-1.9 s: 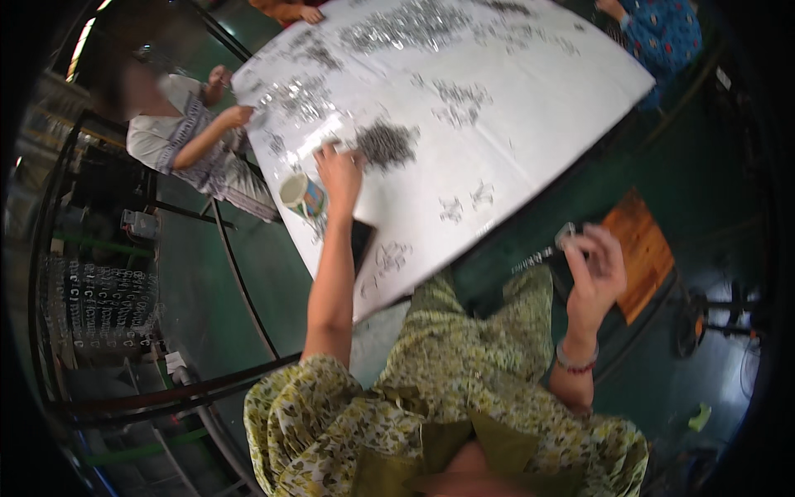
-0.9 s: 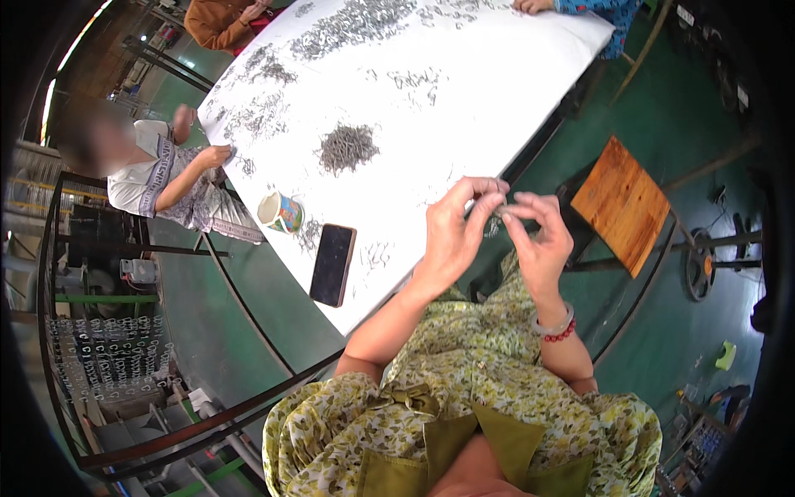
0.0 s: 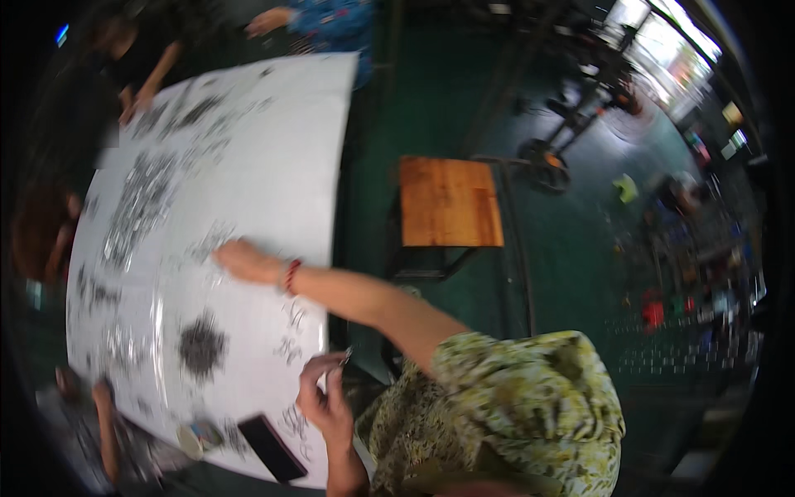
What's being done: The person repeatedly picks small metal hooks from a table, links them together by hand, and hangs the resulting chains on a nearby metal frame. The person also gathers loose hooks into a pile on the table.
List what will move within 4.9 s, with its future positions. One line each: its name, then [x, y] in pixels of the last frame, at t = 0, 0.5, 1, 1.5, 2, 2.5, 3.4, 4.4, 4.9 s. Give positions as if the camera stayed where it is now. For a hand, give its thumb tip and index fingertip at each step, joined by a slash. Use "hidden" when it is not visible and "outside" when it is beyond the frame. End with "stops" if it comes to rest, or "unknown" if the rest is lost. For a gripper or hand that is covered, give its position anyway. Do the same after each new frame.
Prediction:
chain of linked metal hooks: [353, 359] [353, 268] [359, 290] [369, 269] [374, 278] [378, 286] [390, 341] [378, 299] [362, 306]
clump of dark wire hooks: [201, 345] [201, 345] [201, 345] [194, 356] [177, 334] [145, 353] [230, 147] [221, 197] hidden
thin dark wire hook: hidden hidden hidden hidden hidden hidden hidden [207, 357] [310, 348]
left hand: [336, 366]/[333, 364] [341, 332]/[332, 328] [273, 338]/[266, 332] [225, 333]/[218, 332] [190, 320]/[172, 315] [148, 335]/[138, 338] [242, 139]/[230, 139] [222, 352]/[217, 352] [308, 351]/[304, 344]
right hand: [227, 262]/[227, 262] [331, 307]/[303, 283] [338, 313]/[336, 305] [342, 302]/[333, 300] [357, 308]/[346, 304] [361, 312]/[353, 310] [375, 330]/[368, 324] [371, 317]/[362, 309] [354, 332]/[347, 325]

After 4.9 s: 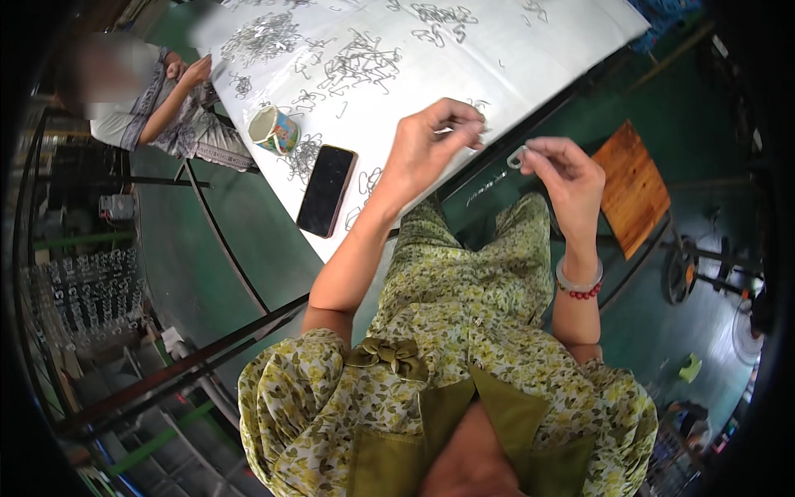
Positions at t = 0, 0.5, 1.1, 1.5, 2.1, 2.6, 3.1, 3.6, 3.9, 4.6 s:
chain of linked metal hooks: [499, 176] [516, 141] [536, 129] [666, 261] [613, 479] outside outside outside outside hidden
thin dark wire hook: [479, 129] [538, 113] [722, 135] hidden hidden hidden hidden hidden hidden hidden
left hand: [478, 128]/[476, 123] [537, 129]/[534, 120] [651, 70]/[654, 57] [533, 147]/[534, 144] [521, 127]/[527, 122] [523, 117]/[528, 112] [529, 125]/[531, 120] [514, 121]/[517, 117] [522, 130]/[522, 125] [392, 99]/[374, 83]
right hand: [528, 153]/[527, 144] [540, 133]/[542, 120] [710, 162]/[720, 149] unknown

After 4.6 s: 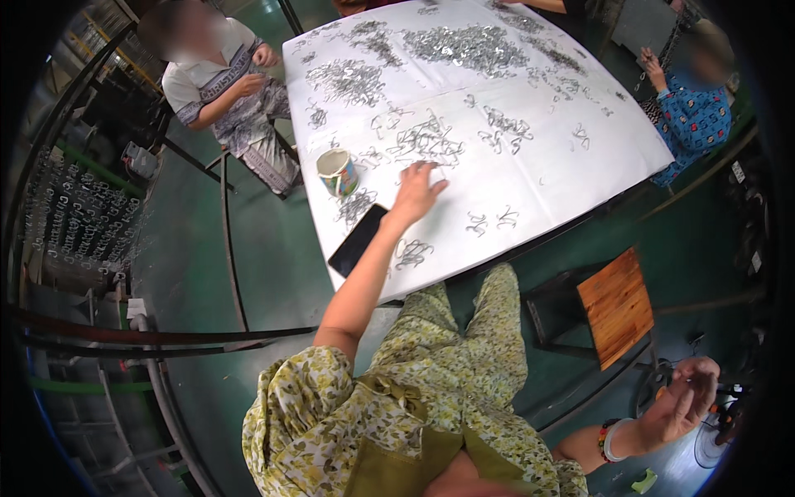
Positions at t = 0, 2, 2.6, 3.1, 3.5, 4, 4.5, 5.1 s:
bunch of shiny silver hooks: hidden [481, 68] [477, 31] [477, 46] [496, 78] [486, 87] [500, 93] [513, 69]
left hand: [445, 185]/[434, 165] [483, 108]/[473, 95] [483, 103]/[475, 92] [483, 104]/[475, 92] [483, 102]/[475, 90] [477, 97]/[463, 79] [498, 91]/[491, 67] [508, 56]/[510, 56]
right hand: [689, 395]/[706, 366] [463, 66]/[461, 51] [474, 25]/[475, 17] [467, 27]/[468, 35] [493, 64]/[508, 59] [489, 92]/[490, 82] [503, 79]/[502, 70] [520, 51]/[514, 60]

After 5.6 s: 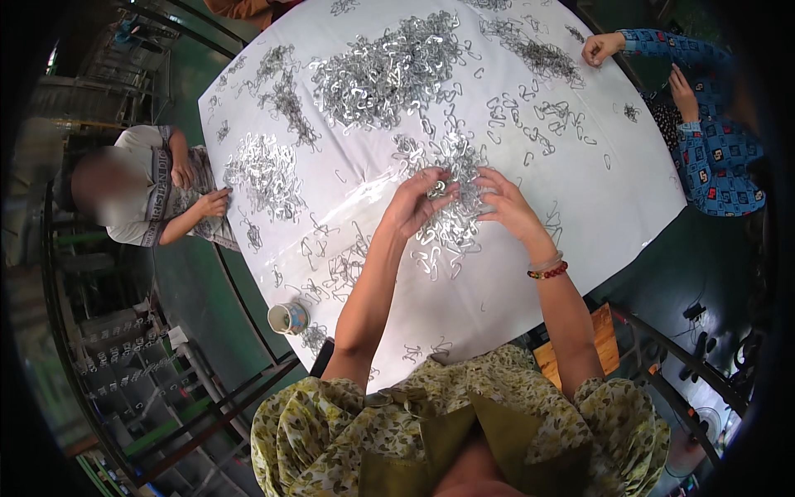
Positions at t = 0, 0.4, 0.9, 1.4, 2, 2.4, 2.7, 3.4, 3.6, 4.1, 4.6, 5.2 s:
bunch of shiny silver hooks: [455, 193] [443, 197] [470, 216] [470, 226] [474, 234] [463, 240] [469, 257] [467, 265] [464, 260] [457, 248] [463, 270] [468, 267]
left hand: [429, 168]/[440, 167] [443, 199]/[435, 169] [458, 218]/[460, 201] [445, 206]/[446, 188] [437, 225]/[439, 216] [461, 257]/[464, 248] [443, 246]/[437, 226] [448, 256]/[443, 238] [444, 260]/[438, 238] [446, 283]/[446, 267] [456, 269]/[453, 253] [449, 271]/[445, 242]
right hand: [478, 188]/[477, 168] [457, 187]/[460, 181] [493, 199]/[483, 188] [489, 206]/[480, 195] [484, 245]/[491, 217] [467, 257]/[469, 237] [490, 243]/[481, 240] [477, 266]/[471, 250] [470, 268]/[463, 256] [464, 274]/[467, 249] [471, 266]/[462, 252] [486, 250]/[476, 240]

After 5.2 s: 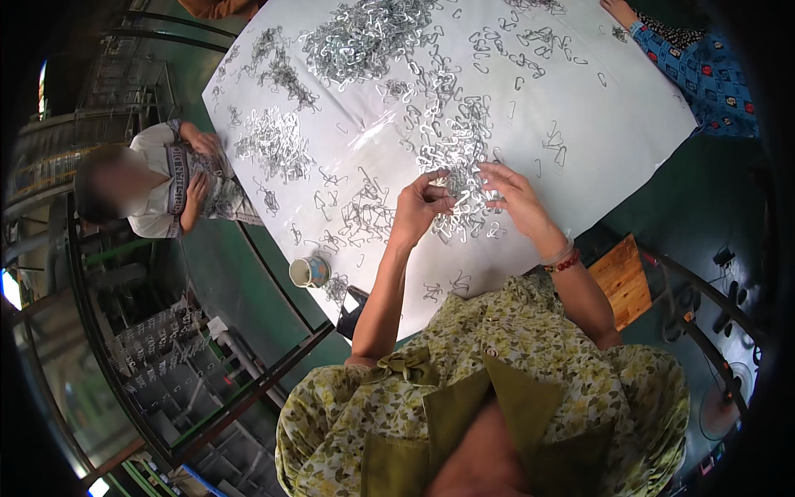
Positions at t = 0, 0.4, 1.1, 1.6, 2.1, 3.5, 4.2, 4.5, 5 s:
bunch of shiny silver hooks: [463, 189] [462, 187] [453, 176] [453, 176] [453, 176] [453, 176] [453, 176] [458, 193] [457, 192]
left hand: [453, 204]/[446, 177] [471, 212]/[465, 185] [483, 202]/[481, 196] [480, 207]/[470, 203] [487, 213]/[478, 202] [490, 230]/[480, 222] [467, 217]/[465, 207] [445, 203]/[436, 186] [428, 164]/[419, 156]
right hand: [488, 180]/[478, 173] [481, 192]/[476, 195] [485, 188]/[486, 184] [486, 191]/[485, 180] [498, 198]/[495, 193] [495, 213]/[493, 209] [492, 223]/[488, 214] [500, 208]/[496, 189] [473, 173]/[469, 161]

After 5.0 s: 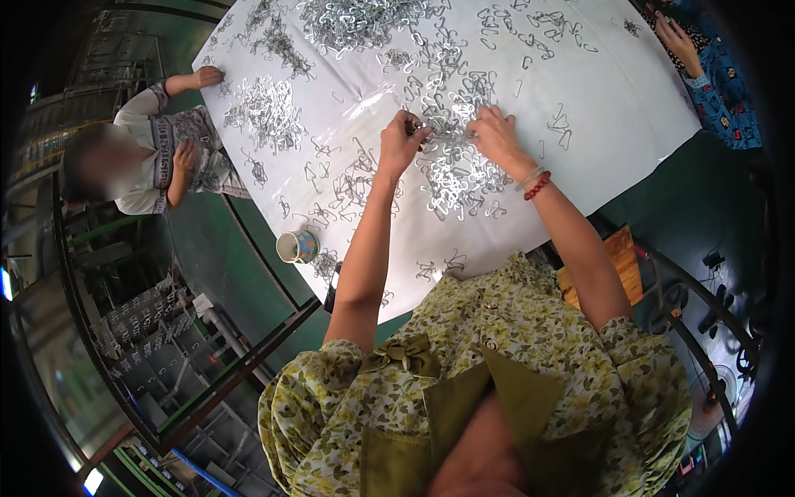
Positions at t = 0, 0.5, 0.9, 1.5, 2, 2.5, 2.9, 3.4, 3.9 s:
bunch of shiny silver hooks: [457, 162] [459, 158] [463, 152] [461, 160] [462, 158] [467, 145] stops
single silver hook: hidden hidden hidden hidden [495, 155] [511, 168] [505, 177] [482, 197] [487, 184]
left hand: [427, 132]/[418, 124] [427, 148]/[429, 137] [456, 171]/[451, 145] [445, 162]/[440, 139] [445, 175]/[441, 145] [468, 185]/[462, 176] [475, 181]/[476, 173] [469, 203]/[468, 205] [466, 180]/[466, 168]
right hand: [473, 144]/[470, 132] [471, 152]/[468, 141] [465, 149]/[466, 149] [489, 158]/[478, 157] [497, 158]/[490, 153] [506, 167]/[504, 163] [502, 183]/[505, 165] [487, 191]/[479, 192] [489, 190]/[490, 177]

